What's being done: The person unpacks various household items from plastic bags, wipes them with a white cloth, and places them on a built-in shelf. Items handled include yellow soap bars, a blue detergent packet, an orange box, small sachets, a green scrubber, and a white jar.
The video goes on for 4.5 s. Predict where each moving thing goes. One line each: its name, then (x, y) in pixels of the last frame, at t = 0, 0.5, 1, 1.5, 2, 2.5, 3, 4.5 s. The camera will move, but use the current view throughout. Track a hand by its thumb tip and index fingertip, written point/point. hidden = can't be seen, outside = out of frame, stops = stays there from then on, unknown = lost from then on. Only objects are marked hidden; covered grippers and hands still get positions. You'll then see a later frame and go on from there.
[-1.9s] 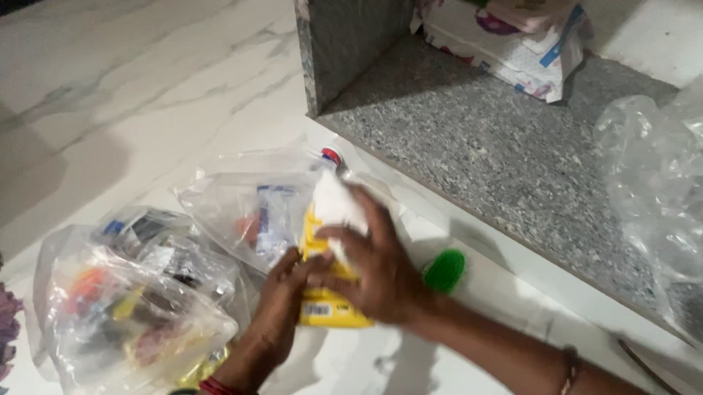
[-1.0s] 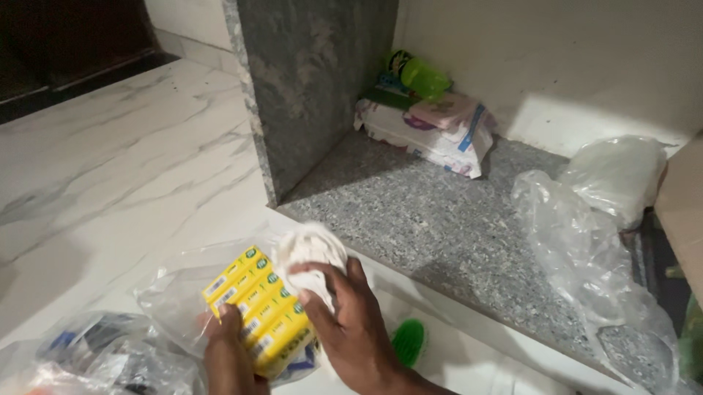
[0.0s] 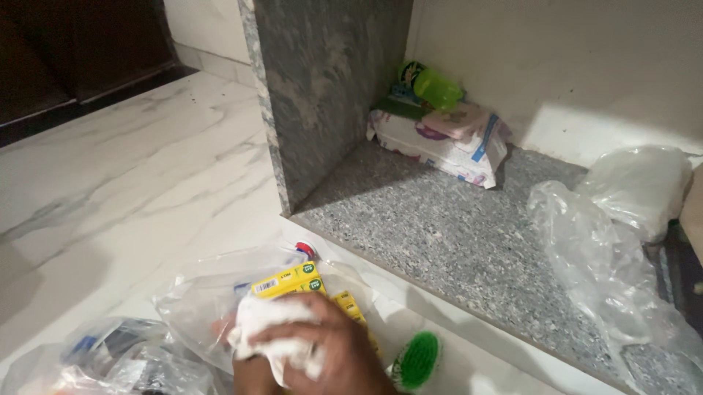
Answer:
yellow soap bar multipack: (288, 285) (295, 246) (309, 286) (302, 335) (325, 305) (320, 305) (335, 263) (316, 181)
white cloth: (275, 332) (285, 285) (343, 238) (306, 263) (375, 261) (357, 256) (285, 223) (307, 225)
left hand: (270, 318)/(274, 306) (266, 282)/(267, 266) (266, 285)/(290, 282) (280, 265)/(304, 277) (283, 281)/(323, 272) (266, 266)/(320, 258) (305, 227)/(308, 232) (303, 240)/(315, 216)
right hand: (270, 363)/(251, 350) (289, 332)/(268, 292) (347, 228)/(336, 216) (309, 282)/(310, 261) (379, 263)/(373, 248) (344, 261)/(349, 246) (353, 275)/(350, 243) (315, 197)/(327, 187)

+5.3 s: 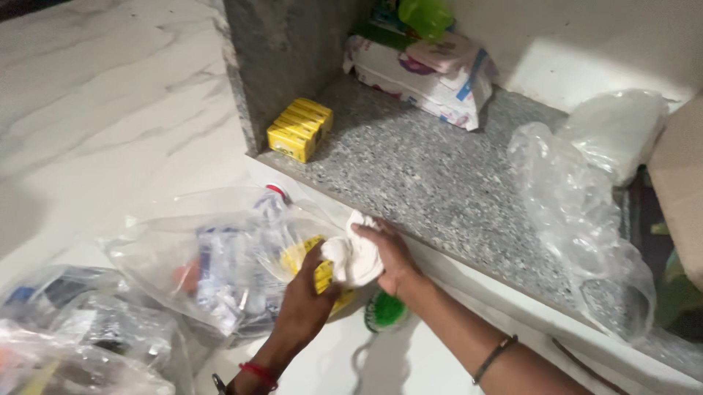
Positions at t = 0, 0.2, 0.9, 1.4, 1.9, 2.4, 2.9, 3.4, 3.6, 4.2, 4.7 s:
yellow soap bar multipack: (316, 272) (316, 272) (316, 272) (316, 272) (316, 272) (316, 272) (316, 272) (316, 272) (316, 272) (326, 315) (333, 308)
white cloth: (354, 255) (364, 251) (349, 252) (313, 314) (322, 308) (328, 288) (319, 274) (316, 269) (311, 314) (330, 274) (337, 264)
left hand: (338, 287)/(319, 245) (325, 329)/(331, 279) (331, 312)/(307, 234) (319, 341)/(312, 270) (314, 341)/(306, 266) (311, 346)/(305, 268) (312, 344)/(305, 266) (311, 340)/(297, 265) (311, 342)/(305, 266) (322, 299)/(322, 303) (331, 295)/(329, 295)
right hand: (355, 226)/(354, 217) (374, 222)/(370, 216) (360, 225)/(357, 216) (323, 352)/(304, 317) (335, 327)/(306, 314) (325, 317)/(313, 288) (324, 296)/(320, 267) (321, 297)/(312, 274) (315, 345)/(309, 327) (327, 290)/(330, 262) (336, 280)/(339, 253)

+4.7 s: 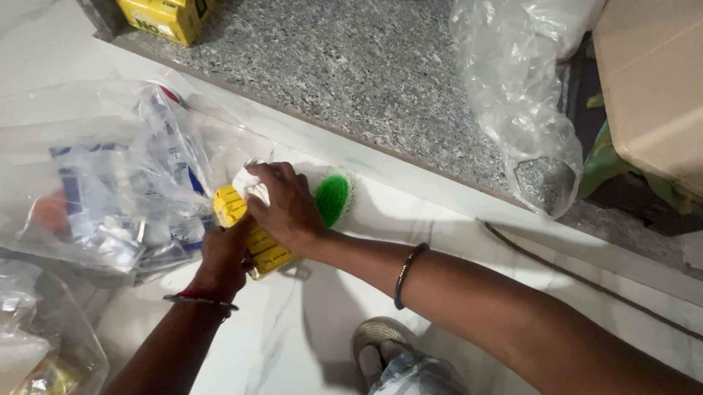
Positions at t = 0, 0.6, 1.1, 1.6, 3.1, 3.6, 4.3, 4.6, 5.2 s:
yellow soap bar multipack: (255, 233) (156, 210) outside hidden hidden hidden hidden hidden hidden
white cloth: (250, 182) (161, 138) outside hidden hidden hidden hidden hidden hidden
left hand: (255, 219)/(257, 220) (125, 188)/(157, 189) outside unknown
right hand: (251, 201)/(251, 169) (159, 155)/(159, 115) outside unknown

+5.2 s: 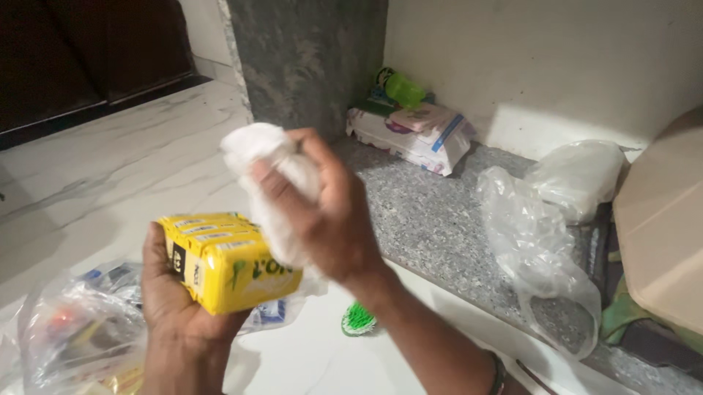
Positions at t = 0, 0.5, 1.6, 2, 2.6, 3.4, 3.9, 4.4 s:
yellow soap bar multipack: (228, 261) (191, 256) (208, 234) (263, 239) (228, 244) (281, 214) (334, 187) (322, 187)
white cloth: (272, 181) (230, 212) (286, 177) (308, 160) (249, 190) (197, 218) (242, 211) (226, 229)
left hand: (153, 227)/(204, 209) (134, 258)/(196, 221) (126, 206)/(199, 183) (191, 205)/(244, 194) (144, 216)/(201, 187) (218, 191)/(227, 197) (254, 202)/(234, 198) (236, 224)/(241, 225)
right hand: (268, 178)/(270, 166) (220, 242)/(245, 199) (274, 162)/(274, 149) (306, 141)/(284, 133) (266, 204)/(267, 177) (297, 201)/(290, 210) (326, 199)/(338, 191) (324, 226)/(318, 198)

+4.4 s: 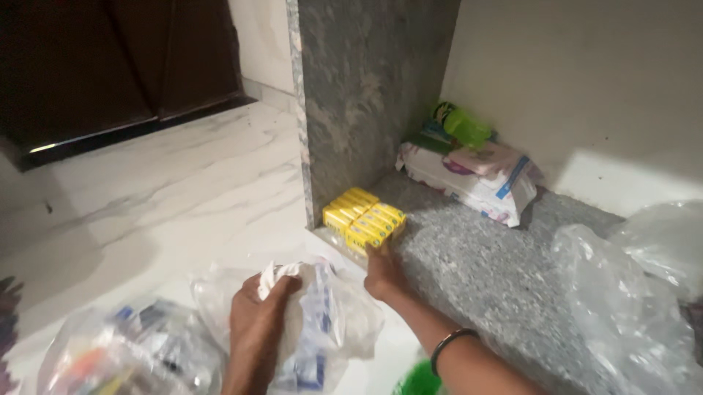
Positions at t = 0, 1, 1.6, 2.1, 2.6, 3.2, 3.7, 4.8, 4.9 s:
white cloth: (279, 285) (260, 370) (310, 355) hidden hidden (251, 370) (295, 384) (261, 378) (259, 378)
blue detergent packet: (308, 340) (308, 340) (287, 323) (292, 339) (293, 353) outside outside (336, 330) (350, 327)
clear plastic bag: (297, 324) (297, 324) (267, 307) (275, 307) (270, 329) (285, 385) outside outside outside
left hand: (293, 281)/(296, 280) (276, 340)/(263, 341) (302, 362)/(316, 338) (293, 350)/(295, 308) (246, 353)/(224, 290) (265, 383)/(246, 347) (293, 386)/(294, 336) outside/(241, 387) outside/(251, 375)
right hand: (374, 273)/(369, 240) (336, 311)/(330, 315) (315, 302)/(320, 303) (307, 301)/(307, 299) (290, 318)/(295, 314) (345, 363)/(317, 320) outside/(319, 376) (349, 273)/(352, 269) (352, 272)/(363, 266)

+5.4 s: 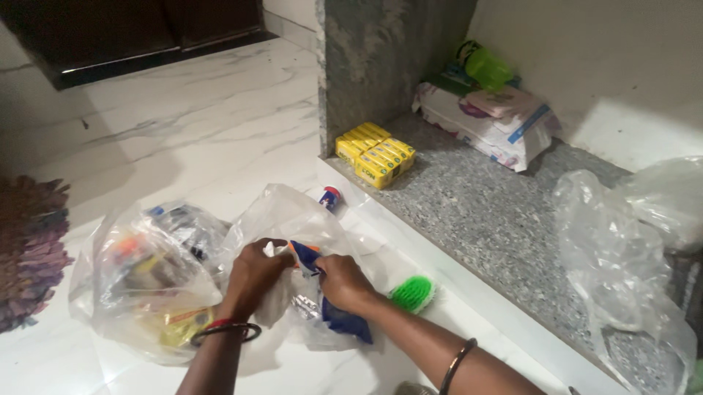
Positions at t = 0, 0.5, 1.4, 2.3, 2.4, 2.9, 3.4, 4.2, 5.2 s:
white cloth: (275, 269) (302, 263) (304, 241) (220, 96) (233, 97) (362, 136) (344, 150) (182, 161) (299, 57)
blue detergent packet: (330, 296) (307, 324) (308, 311) (227, 186) (241, 194) (259, 199) (239, 180) (275, 104) (186, 97)
left hand: (289, 254)/(284, 245) (266, 219)/(292, 229) (280, 311)/(275, 327) (194, 114)/(220, 108) (200, 116)/(225, 106) (138, 90)/(183, 102) (131, 119)/(167, 112) (189, 172)/(222, 147) (129, 132)/(187, 107)
right hand: (325, 276)/(318, 272) (290, 233)/(288, 227) (290, 230)/(291, 215) (238, 112)/(216, 79) (237, 101)/(224, 66) (360, 97)/(324, 107) (323, 156)/(319, 120) (182, 225)/(175, 169) (281, 120)/(279, 69)

